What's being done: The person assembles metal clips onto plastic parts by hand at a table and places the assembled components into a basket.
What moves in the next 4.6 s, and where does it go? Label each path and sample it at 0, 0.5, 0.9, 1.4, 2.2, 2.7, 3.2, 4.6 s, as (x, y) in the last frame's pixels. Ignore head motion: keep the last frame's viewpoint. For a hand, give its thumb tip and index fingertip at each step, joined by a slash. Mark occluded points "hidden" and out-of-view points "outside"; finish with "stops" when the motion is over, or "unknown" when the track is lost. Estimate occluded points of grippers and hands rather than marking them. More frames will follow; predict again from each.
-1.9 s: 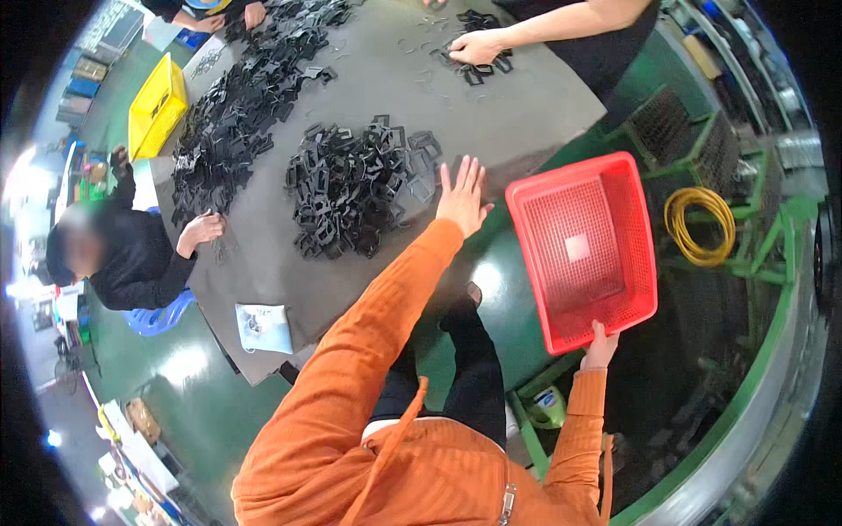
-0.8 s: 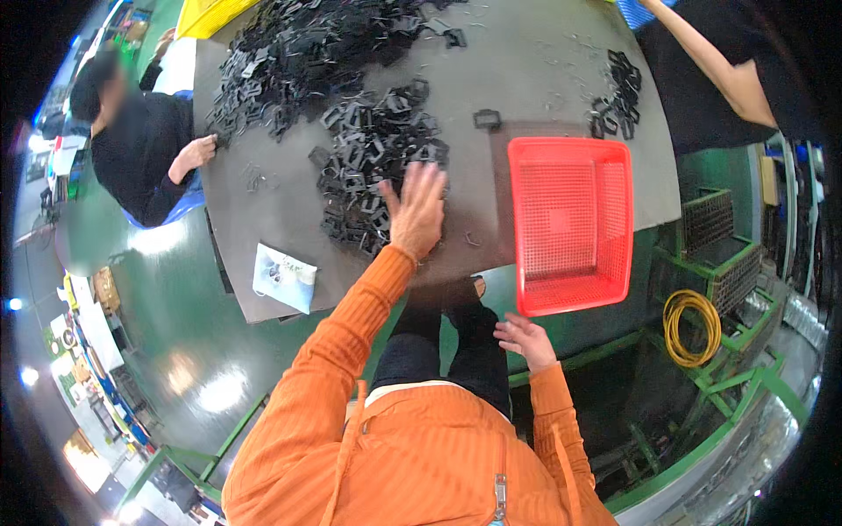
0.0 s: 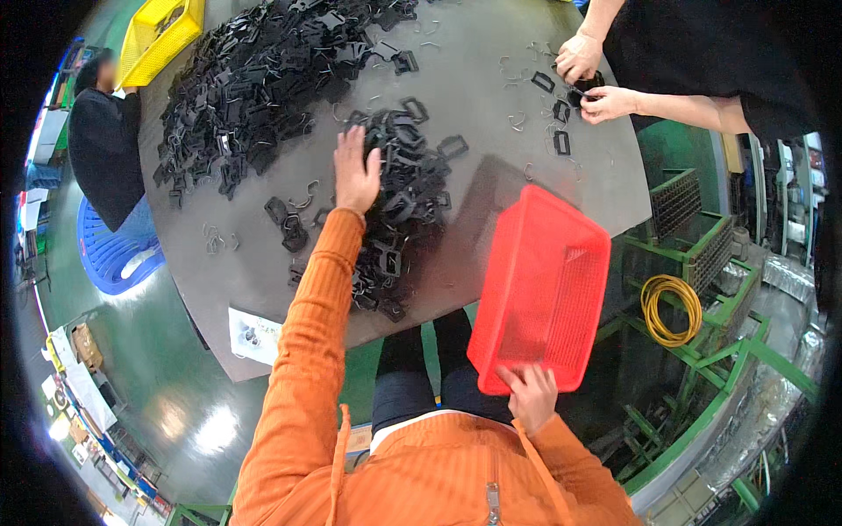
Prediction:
red plastic basket: (542, 292) (567, 299) (558, 284) (539, 254) (545, 240) stops
heap of black plastic buckles and metal clips: (392, 197) (421, 198) (427, 197) (428, 186) stops
black plastic buckle: (276, 210) (276, 210) (276, 210) (280, 206) (325, 173) (325, 173) (323, 186) hidden
left hand: (376, 152)/(360, 127) (306, 219)/(290, 201) (350, 216)/(325, 198) (305, 195)/(276, 191) (357, 274)/(357, 262) (346, 284)/(345, 280) (311, 264)/(317, 275) (289, 270)/(288, 268)
right hand: (514, 383)/(501, 366) (526, 377)/(513, 362) (521, 354)/(507, 340) (503, 329)/(488, 315) (377, 255)/(366, 241) (324, 179)/(324, 152) (323, 186)/(335, 167) (372, 243)/(373, 236)

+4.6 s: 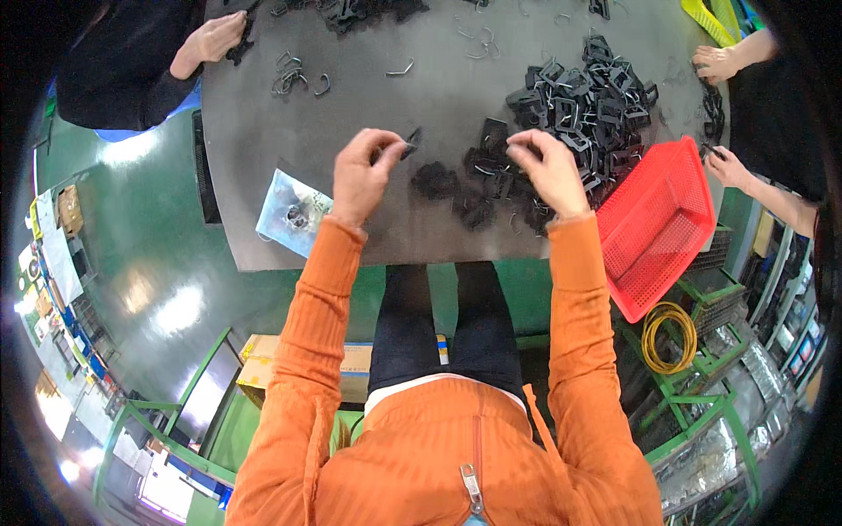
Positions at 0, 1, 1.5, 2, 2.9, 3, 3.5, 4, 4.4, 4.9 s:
black plastic buckle: (495, 134) (454, 139) (459, 128) (474, 155) (528, 148) (537, 168) (638, 248) hidden hidden hidden
black plastic buckle: (410, 142) (420, 144) (400, 161) (416, 140) (379, 132) stops
black plastic buckle: hidden hidden hidden hidden hidden hidden hidden (469, 166) (410, 147) (436, 117)
left hand: (394, 143)/(390, 139) (382, 148)/(382, 143) (374, 153)/(378, 150) (390, 137)/(391, 134) (449, 197)/(426, 168) (445, 196)/(424, 169) (636, 240)/(620, 215) (472, 175)/(461, 163) (399, 151)/(398, 145) (396, 131)/(402, 119)
right hand: (510, 152)/(510, 144) (462, 136)/(474, 122) (465, 133)/(469, 139) (473, 127)/(465, 136) (525, 125)/(514, 106) (542, 149)/(529, 131) (652, 231)/(640, 220) (542, 159)/(546, 150) (493, 140)/(510, 122) (497, 140)/(494, 132)

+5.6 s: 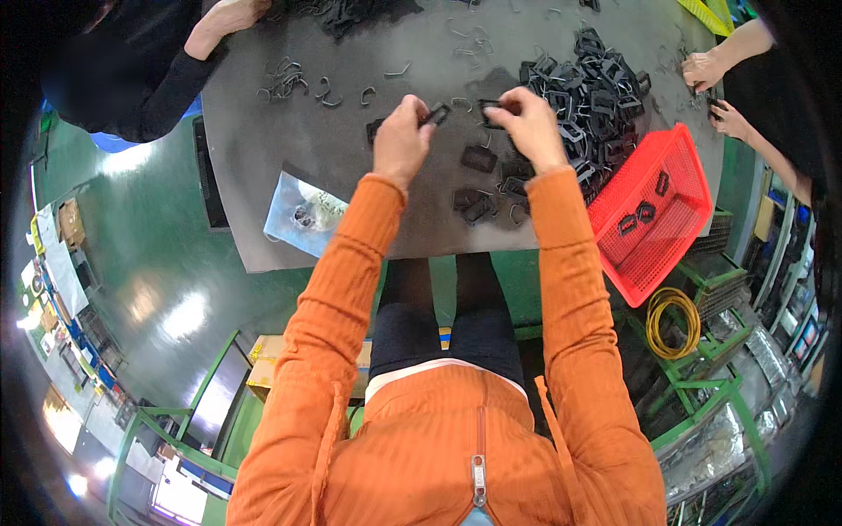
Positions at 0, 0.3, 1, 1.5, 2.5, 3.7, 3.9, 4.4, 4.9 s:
black plastic buckle: (376, 131) (392, 130) (557, 184) hidden hidden hidden hidden hidden hidden
black plastic buckle: (435, 116) (378, 143) (557, 184) hidden hidden hidden hidden hidden hidden
black plastic buckle: (492, 113) (543, 138) (655, 215) hidden hidden hidden hidden hidden hidden
black plastic buckle: (479, 159) (478, 158) (656, 216) hidden hidden hidden hidden hidden hidden
black plastic buckle: hidden hidden hidden (469, 197) (390, 189) (411, 176) (411, 175) stops
left hand: (432, 127)/(419, 108) (380, 153)/(380, 134) (556, 197)/(551, 174) (468, 209)/(454, 181) (399, 147)/(403, 162) (417, 130)/(416, 148) (430, 136)/(432, 137) (451, 129)/(452, 117) (398, 148)/(406, 139)
right hand: (487, 114)/(500, 106) (478, 173)/(490, 149) (634, 202)/(634, 199) (545, 221)/(553, 204) (523, 116)/(529, 105) (544, 61)/(540, 54) (525, 82)/(524, 72) (574, 95)/(578, 81) (491, 128)/(495, 121)

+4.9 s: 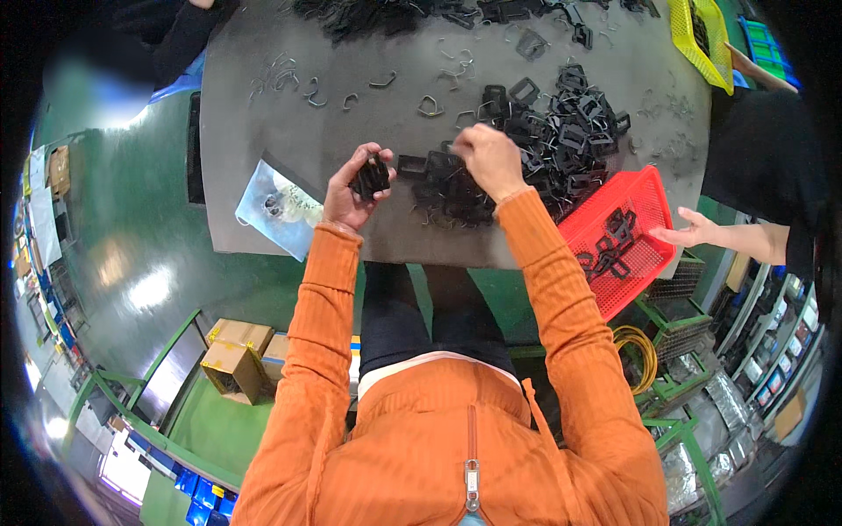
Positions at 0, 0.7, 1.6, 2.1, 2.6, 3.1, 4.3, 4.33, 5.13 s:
black plastic buckle: (412, 166) (409, 175) (406, 190) (382, 191) (386, 185) (372, 161) hidden hidden hidden
black plastic buckle: (530, 45) (530, 45) (514, 49) (460, 110) (407, 161) (401, 156) hidden hidden hidden
left hand: (362, 156)/(371, 149) (402, 187)/(395, 165) (395, 201)/(391, 182) (389, 172)/(393, 171) (407, 168)/(418, 162) (399, 151)/(395, 152) (536, 262)/(541, 253) (529, 260)/(534, 252) (456, 165)/(453, 126)
right hand: (454, 148)/(460, 141) (476, 132)/(490, 141) (511, 58)/(526, 50) (469, 118)/(464, 115) (425, 150)/(423, 145) (420, 170)/(427, 167) (603, 224)/(602, 221) (600, 219)/(599, 216) (483, 158)/(493, 152)

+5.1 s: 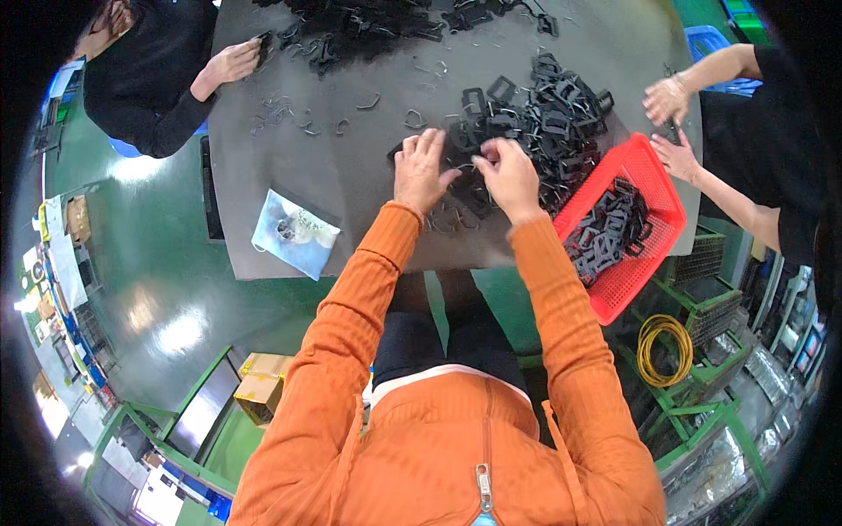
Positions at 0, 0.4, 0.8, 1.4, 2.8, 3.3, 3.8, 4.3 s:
left hand: (453, 170)/(444, 133) (415, 157)/(420, 132) (424, 159)/(428, 143) (457, 154)/(448, 147) (438, 152)/(435, 144) (451, 181)/(452, 172) (417, 163)/(410, 162) (431, 161)/(419, 183)
right hand: (476, 158)/(486, 151) (450, 131)/(457, 132) (495, 137)/(500, 137) (496, 142)/(499, 140) (503, 153)/(508, 149) (514, 145)/(518, 152) (494, 148)/(497, 159) (514, 145)/(512, 161)

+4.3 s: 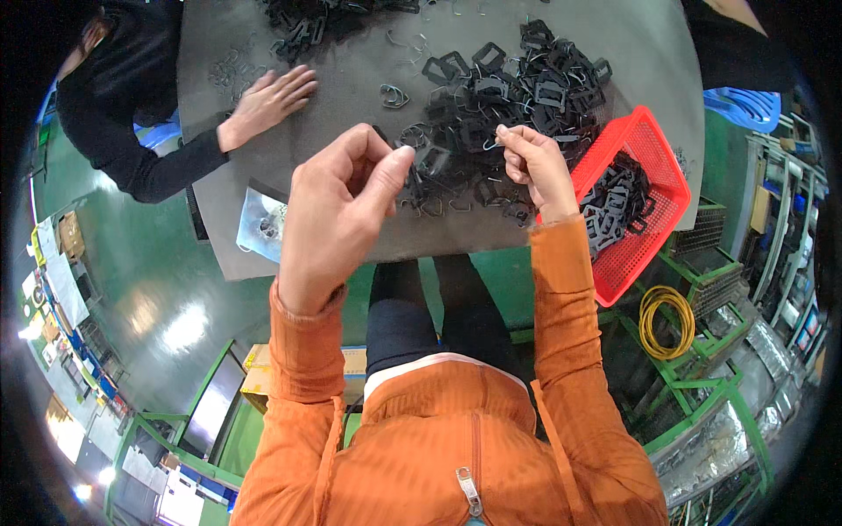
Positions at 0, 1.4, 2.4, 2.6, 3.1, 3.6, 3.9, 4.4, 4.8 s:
black plastic buckle: hidden (377, 143) (364, 81) (364, 81) (375, 70) (347, 91) (363, 134) (354, 165) hidden
black plastic buckle: hidden (436, 64) (436, 64) (436, 64) (437, 58) (482, 42) (475, 46) (503, 138) (642, 221)
left hand: (407, 153)/(395, 178) (377, 140)/(378, 161) (408, 161)/(408, 146) (413, 172)/(413, 162) (385, 79)/(363, 68) (348, 91)/(353, 87) (389, 144)/(367, 149) (375, 157)/(366, 156) (638, 217)/(629, 186)
right hand: (504, 122)/(502, 141) (388, 152)/(395, 145) (441, 143)/(443, 145) (435, 125)/(432, 132) (439, 76)/(455, 65) (473, 52)/(501, 44) (473, 66)/(502, 50) (481, 151)/(499, 145) (623, 220)/(634, 214)

